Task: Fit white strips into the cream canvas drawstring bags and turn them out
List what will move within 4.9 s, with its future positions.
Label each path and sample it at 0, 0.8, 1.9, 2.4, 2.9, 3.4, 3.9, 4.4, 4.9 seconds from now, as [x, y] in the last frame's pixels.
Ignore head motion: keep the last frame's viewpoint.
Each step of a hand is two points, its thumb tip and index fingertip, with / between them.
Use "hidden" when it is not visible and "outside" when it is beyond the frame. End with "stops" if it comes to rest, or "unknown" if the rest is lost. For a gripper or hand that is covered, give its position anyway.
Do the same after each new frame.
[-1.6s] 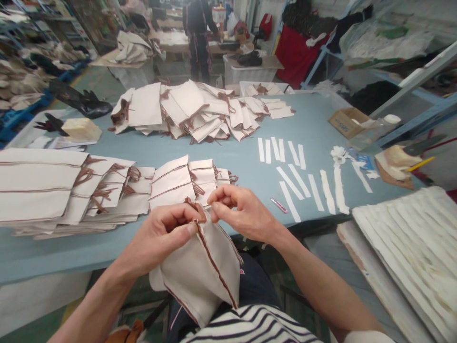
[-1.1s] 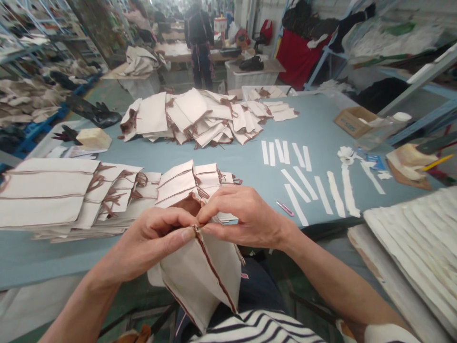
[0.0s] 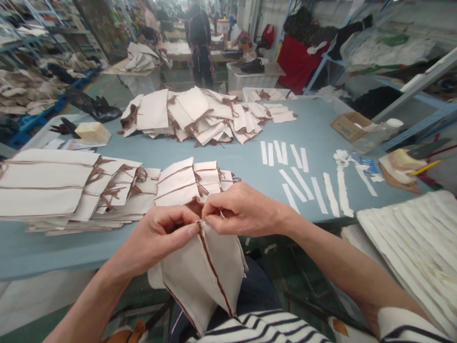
cream canvas bag with brown seams: [202, 269] [206, 279] [203, 264] [212, 256] [206, 253] [204, 250] [198, 241] [219, 235] [217, 253]
left hand: [200, 227]/[199, 236] [194, 228]/[192, 240] [180, 226]/[205, 224] [194, 220]/[200, 217] [203, 212]/[193, 225] [204, 215]/[193, 228] [176, 203]/[157, 228] [185, 202]/[190, 197] [198, 206]/[203, 219]
right hand: [212, 215]/[208, 224] [204, 233]/[206, 234] [202, 226]/[204, 228] [216, 221]/[212, 225] [216, 217]/[216, 221] [214, 212]/[210, 221] [220, 208]/[229, 205] [206, 207]/[221, 204] [203, 220]/[216, 216]

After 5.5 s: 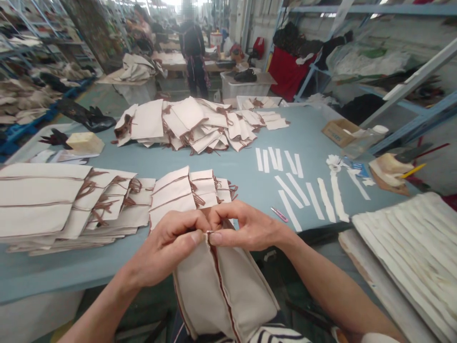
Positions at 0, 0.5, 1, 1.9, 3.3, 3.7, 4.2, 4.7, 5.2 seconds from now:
cream canvas bag with brown seams: [220, 282] [222, 284] [215, 273] [209, 280] [213, 277] [209, 265] [199, 251] [210, 248] [213, 256]
left hand: [207, 233]/[202, 250] [201, 239]/[202, 252] [192, 234]/[202, 240] [198, 249]/[198, 248] [209, 233]/[197, 255] [191, 229]/[180, 258] [163, 218]/[167, 230] [194, 220]/[195, 232] [199, 224]/[200, 244]
right hand: [203, 246]/[221, 238] [214, 241]/[220, 239] [212, 232]/[212, 238] [214, 245]/[209, 250] [218, 242]/[217, 247] [212, 233]/[222, 224] [201, 228]/[220, 216] [190, 244]/[205, 219] [195, 250]/[211, 222]

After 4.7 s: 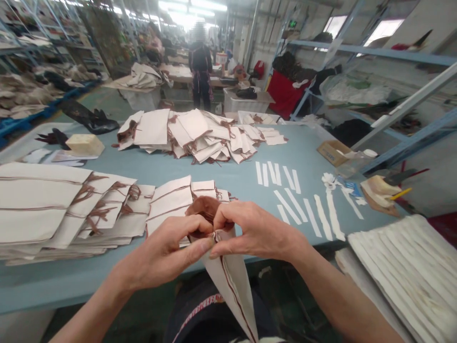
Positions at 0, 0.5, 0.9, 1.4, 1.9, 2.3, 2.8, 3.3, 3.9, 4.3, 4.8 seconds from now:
cream canvas bag with brown seams: [226, 269] [228, 277] [225, 284] [226, 287] [221, 291] [221, 290] [218, 293] [219, 292] [222, 293] [225, 293] [226, 286]
left hand: [210, 238]/[209, 250] [213, 242]/[213, 263] [215, 247]/[217, 267] [215, 253]/[217, 276] [223, 258]/[210, 276] [214, 258]/[216, 273] [200, 262]/[201, 274] [202, 254]/[200, 270] [197, 264]/[219, 261] [212, 263]/[213, 274] [217, 260]/[203, 268]
right hand: [204, 263]/[219, 236] [210, 270]/[224, 240] [219, 265]/[226, 250] [224, 255]/[224, 258] [216, 264]/[224, 262] [222, 254]/[225, 258] [212, 264]/[222, 266] [215, 253]/[226, 258] [219, 260]/[224, 268] [232, 264]/[227, 276] [227, 258]/[220, 267]

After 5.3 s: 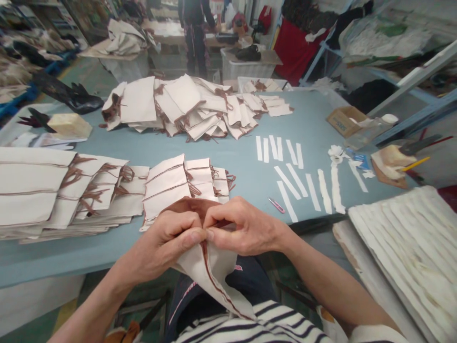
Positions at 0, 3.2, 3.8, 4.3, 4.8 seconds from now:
cream canvas bag with brown seams: [208, 259] hidden [189, 237] [199, 234] [204, 238]
white fabric strip: [287, 201] [256, 193] [206, 199] [219, 223] [222, 226]
right hand: [207, 233]/[212, 242] [267, 165]/[251, 179] [209, 195]/[206, 198] [214, 189]/[211, 215] [220, 189]/[211, 219]

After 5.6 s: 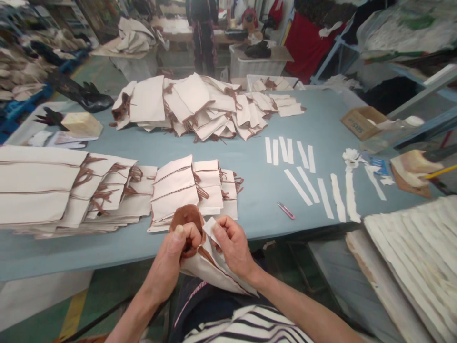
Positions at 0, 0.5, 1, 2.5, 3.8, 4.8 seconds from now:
cream canvas bag with brown seams: [206, 261] [199, 252] [199, 230] [200, 242] stops
white fabric strip: [211, 231] [206, 239] [202, 218] [209, 223] [211, 223] [203, 230]
left hand: [188, 229]/[191, 253] [195, 242]/[194, 256] [191, 214]/[198, 221] [195, 218]/[191, 231] [205, 226]/[208, 227] [197, 226]/[202, 228]
right hand: [213, 224]/[214, 235] [209, 231]/[212, 242] [209, 217]/[218, 230] [208, 215]/[213, 226] [211, 217]/[214, 227] [204, 221]/[211, 233]

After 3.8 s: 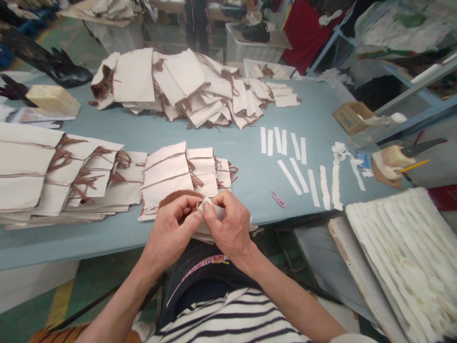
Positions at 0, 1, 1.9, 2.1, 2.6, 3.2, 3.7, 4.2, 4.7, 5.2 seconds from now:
cream canvas bag with brown seams: [200, 224] [198, 226] [207, 253] [213, 265] [226, 266] [226, 253] [216, 248] [223, 252] [233, 277] [195, 266]
white fabric strip: [208, 208] [200, 215] [219, 250] [230, 261] [238, 276] [226, 270] [225, 267] [227, 285] [229, 291] [210, 294]
left hand: [203, 211]/[205, 212] [194, 211]/[199, 213] [196, 224]/[201, 228] [206, 230]/[213, 237] [212, 236]/[219, 243] [200, 229]/[211, 226] [197, 229]/[199, 238] [217, 238]/[198, 262] [212, 242]/[192, 262] [208, 275]/[188, 289]
right hand: [209, 202]/[211, 212] [201, 205]/[209, 218] [204, 211]/[214, 220] [221, 199]/[223, 199] [224, 241]/[237, 236] [224, 231]/[224, 239] [226, 230]/[216, 238] [230, 243]/[226, 253] [216, 255]/[222, 257] [214, 264]/[220, 276]

